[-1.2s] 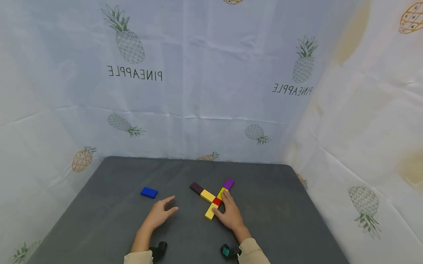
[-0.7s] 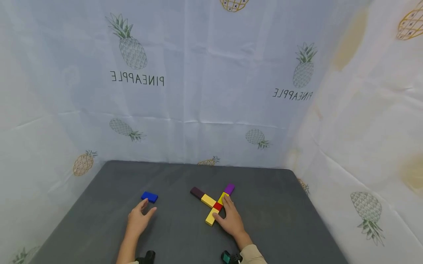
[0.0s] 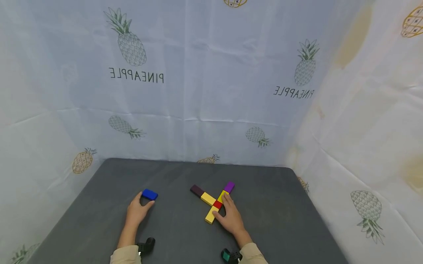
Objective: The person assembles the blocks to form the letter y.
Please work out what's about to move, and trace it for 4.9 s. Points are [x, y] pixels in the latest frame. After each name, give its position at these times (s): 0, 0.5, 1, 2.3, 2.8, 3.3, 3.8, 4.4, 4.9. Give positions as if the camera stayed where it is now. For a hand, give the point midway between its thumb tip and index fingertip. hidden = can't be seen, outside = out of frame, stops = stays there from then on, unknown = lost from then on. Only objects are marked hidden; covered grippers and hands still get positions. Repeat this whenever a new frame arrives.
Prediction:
blue rectangular block: [150, 195] [150, 194] [150, 195] [155, 198] [173, 204] [190, 216] [200, 226] [203, 229] [204, 228]
left hand: [144, 199] [144, 198] [145, 198] [151, 201] [169, 206] [188, 217] [199, 227] [202, 231] [202, 231]

